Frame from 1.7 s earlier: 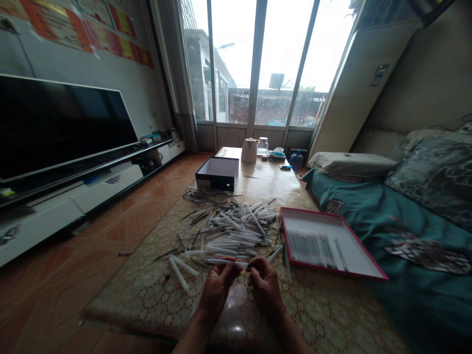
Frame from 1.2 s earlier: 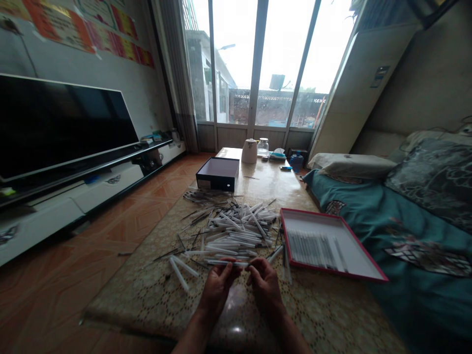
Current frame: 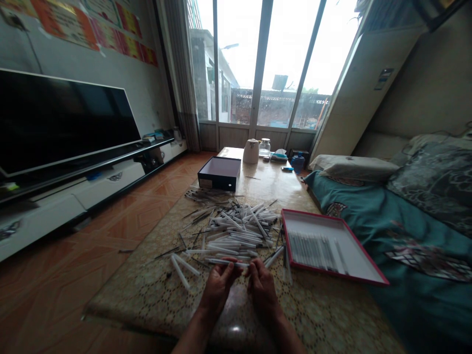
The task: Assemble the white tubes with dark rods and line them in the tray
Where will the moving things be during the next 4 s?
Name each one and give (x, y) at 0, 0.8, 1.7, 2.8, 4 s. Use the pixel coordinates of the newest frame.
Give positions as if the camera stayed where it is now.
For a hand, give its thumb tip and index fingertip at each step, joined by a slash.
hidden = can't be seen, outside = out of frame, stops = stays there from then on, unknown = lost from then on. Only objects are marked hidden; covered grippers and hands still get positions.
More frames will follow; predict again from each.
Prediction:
right hand: (251, 263)/(248, 274) (250, 264)/(248, 271) (251, 264)/(248, 274) (250, 265)/(248, 271) (251, 270)/(244, 263)

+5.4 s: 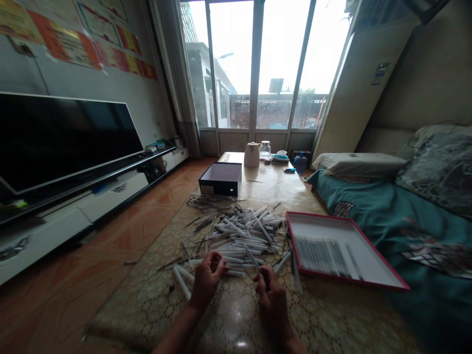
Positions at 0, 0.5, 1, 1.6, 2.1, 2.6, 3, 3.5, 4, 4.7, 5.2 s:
white tube: (254, 261) (257, 269) (252, 285) (253, 290) (251, 287) (247, 284) (247, 285) (331, 233) (347, 252) (353, 260) (353, 260)
white tube: (283, 262) (283, 262) (283, 262) (283, 262) (283, 262) (283, 262) (283, 262) (283, 262) (283, 262) (280, 263) (258, 275)
left hand: (227, 259)/(224, 261) (241, 284)/(246, 276) (239, 281)/(244, 271) (244, 288)/(250, 278) (241, 276)/(240, 274) (238, 276)/(238, 276) (236, 274)/(237, 275) (232, 269)/(232, 266) (234, 270)/(235, 269) (235, 272)/(236, 271) (255, 272)/(258, 284)
right hand: (260, 276)/(257, 271) (266, 282)/(263, 278) (266, 294)/(261, 293) (265, 298)/(258, 293) (264, 297)/(258, 295) (256, 292)/(257, 298) (250, 287)/(250, 305) (334, 244)/(331, 246) (348, 255)/(350, 259) (282, 274)/(272, 273) (258, 292)/(247, 285)

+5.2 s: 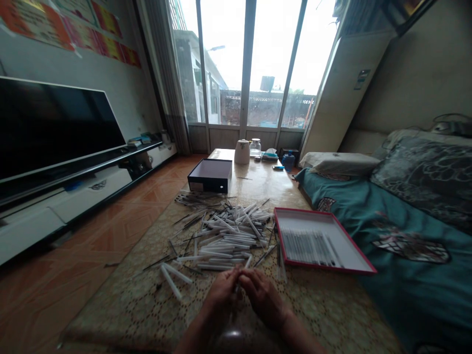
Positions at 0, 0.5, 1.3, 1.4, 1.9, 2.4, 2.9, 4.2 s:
white tube: (246, 268) (246, 275) (232, 263) (222, 268) (211, 265) stops
left hand: (243, 267)/(245, 278) (242, 274)/(240, 271) (240, 274)/(238, 269) (230, 270)/(228, 267) (213, 268)/(210, 266) (220, 268)/(215, 266) (219, 269)/(215, 268) (214, 273)/(211, 266)
right hand: (246, 285)/(235, 279) (256, 267)/(247, 267) (261, 260)/(255, 263) (259, 258)/(254, 263) (248, 266)/(246, 271) (242, 271)/(241, 275) (256, 249)/(250, 249) (270, 220)/(267, 223)

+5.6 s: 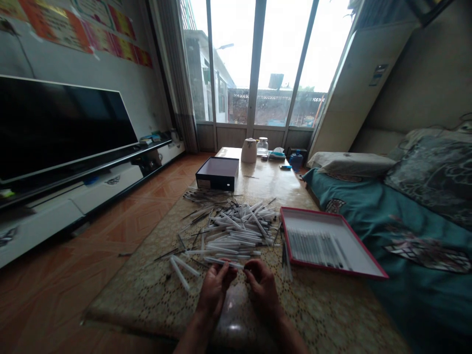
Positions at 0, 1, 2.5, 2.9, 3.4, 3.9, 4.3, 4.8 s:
white tube: (225, 263) (225, 263) (225, 263) (225, 264) (227, 265) (229, 265) (245, 256) (245, 253)
left hand: (231, 263)/(227, 262) (234, 264)/(229, 262) (230, 265)/(228, 262) (231, 265)/(229, 262) (233, 267)/(231, 264) (237, 270)/(236, 266) (233, 262)/(229, 255) (197, 237)/(202, 235)
right hand: (246, 271)/(245, 269) (249, 267)/(245, 275) (249, 268)/(244, 276) (248, 268)/(243, 275) (249, 270)/(246, 279) (243, 274)/(237, 261) (252, 268)/(248, 263) (252, 266)/(249, 262)

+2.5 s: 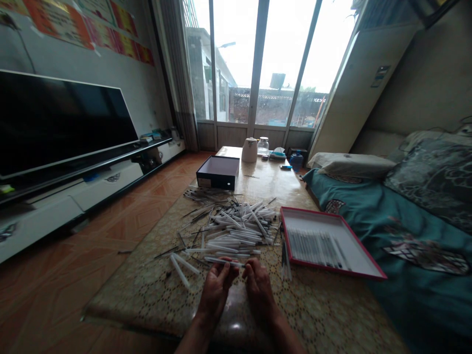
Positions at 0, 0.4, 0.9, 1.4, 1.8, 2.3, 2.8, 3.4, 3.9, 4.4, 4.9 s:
white tube: (225, 262) (225, 262) (227, 264) (228, 264) (245, 254) stops
left hand: (230, 263)/(228, 261) (231, 263)/(229, 260) (233, 265)/(231, 263) (237, 268)/(236, 265) (233, 261)/(229, 253) (197, 235)/(202, 233) (231, 225)/(234, 216) (223, 211)/(226, 210) (227, 216)/(227, 215) (225, 214)/(224, 212) (221, 260)/(220, 254)
right hand: (248, 266)/(244, 274) (247, 266)/(243, 274) (249, 269)/(245, 277) (243, 272)/(237, 259) (251, 267)/(248, 261) stops

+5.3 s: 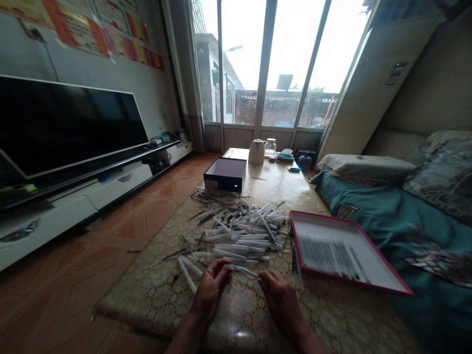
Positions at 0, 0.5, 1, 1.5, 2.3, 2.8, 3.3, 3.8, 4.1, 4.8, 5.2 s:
white tube: (246, 270) (248, 277) (252, 282) (255, 284) (357, 240) hidden hidden hidden hidden hidden hidden
left hand: (231, 266)/(229, 262) (238, 272)/(237, 272) (240, 279)/(243, 285) (239, 284)/(242, 292) (244, 260)/(246, 258) (244, 261)/(247, 262) (242, 261)/(244, 264) (244, 259)/(245, 263) (244, 259)/(246, 260) (248, 252)/(247, 255) (243, 252)/(244, 254)
right hand: (261, 279)/(256, 280) (263, 281)/(259, 281) (265, 285)/(265, 291) (264, 287)/(267, 298) (358, 248)/(355, 250) unknown

